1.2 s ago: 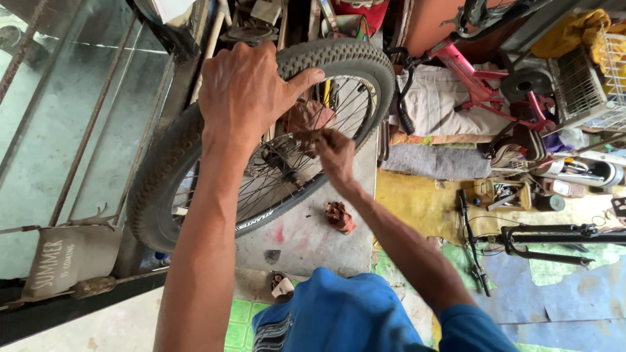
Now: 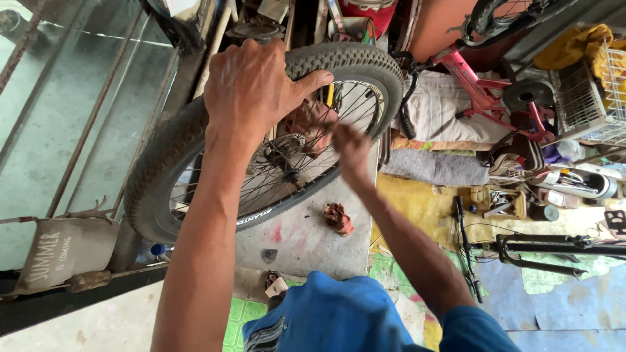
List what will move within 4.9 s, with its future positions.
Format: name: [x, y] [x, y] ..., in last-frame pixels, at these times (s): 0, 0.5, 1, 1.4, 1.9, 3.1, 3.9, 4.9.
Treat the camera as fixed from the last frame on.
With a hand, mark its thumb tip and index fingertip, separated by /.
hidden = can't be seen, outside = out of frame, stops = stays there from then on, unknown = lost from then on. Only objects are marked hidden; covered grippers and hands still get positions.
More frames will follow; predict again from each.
small piece of sandpaper: [331, 127] [361, 104] [361, 96] [358, 91] [335, 118] [325, 120] [313, 125] [307, 129]
left hand: [330, 80]/[275, 71] [336, 76]/[281, 68] [341, 78]/[287, 71] [339, 76]/[286, 68] [336, 73]/[281, 63] [326, 73]/[273, 62] [321, 71]/[269, 60] [317, 68]/[263, 53]
right hand: [343, 125]/[335, 128] [369, 116]/[360, 105] [357, 113]/[356, 100] [366, 108]/[355, 94] [344, 124]/[347, 119] [342, 131]/[328, 116] [334, 146]/[319, 133] [333, 134]/[315, 124]

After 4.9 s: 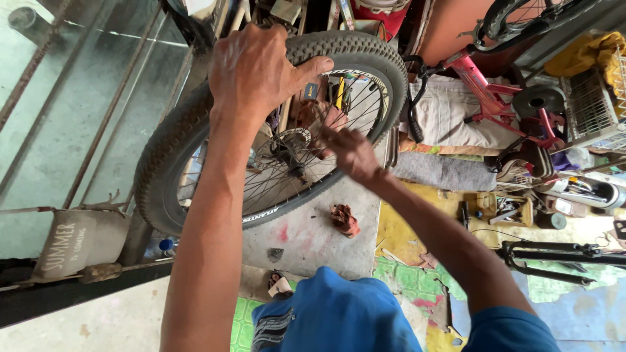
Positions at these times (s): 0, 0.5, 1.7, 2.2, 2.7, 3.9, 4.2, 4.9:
small piece of sandpaper: [317, 130] [333, 116] [348, 103] [315, 138] [315, 136] [344, 130] [343, 127] [310, 153]
left hand: [331, 68]/[278, 52] [331, 67]/[279, 55] [322, 71]/[269, 62] [321, 72]/[265, 61] [323, 70]/[270, 58] [321, 73]/[267, 62] [323, 73]/[271, 66] [328, 73]/[275, 58]
right hand: [342, 135]/[325, 124] [343, 125]/[334, 121] [367, 117]/[360, 110] [330, 140]/[324, 135] [321, 148]/[319, 144] [354, 136]/[340, 123] [356, 137]/[341, 128] [321, 165]/[309, 154]

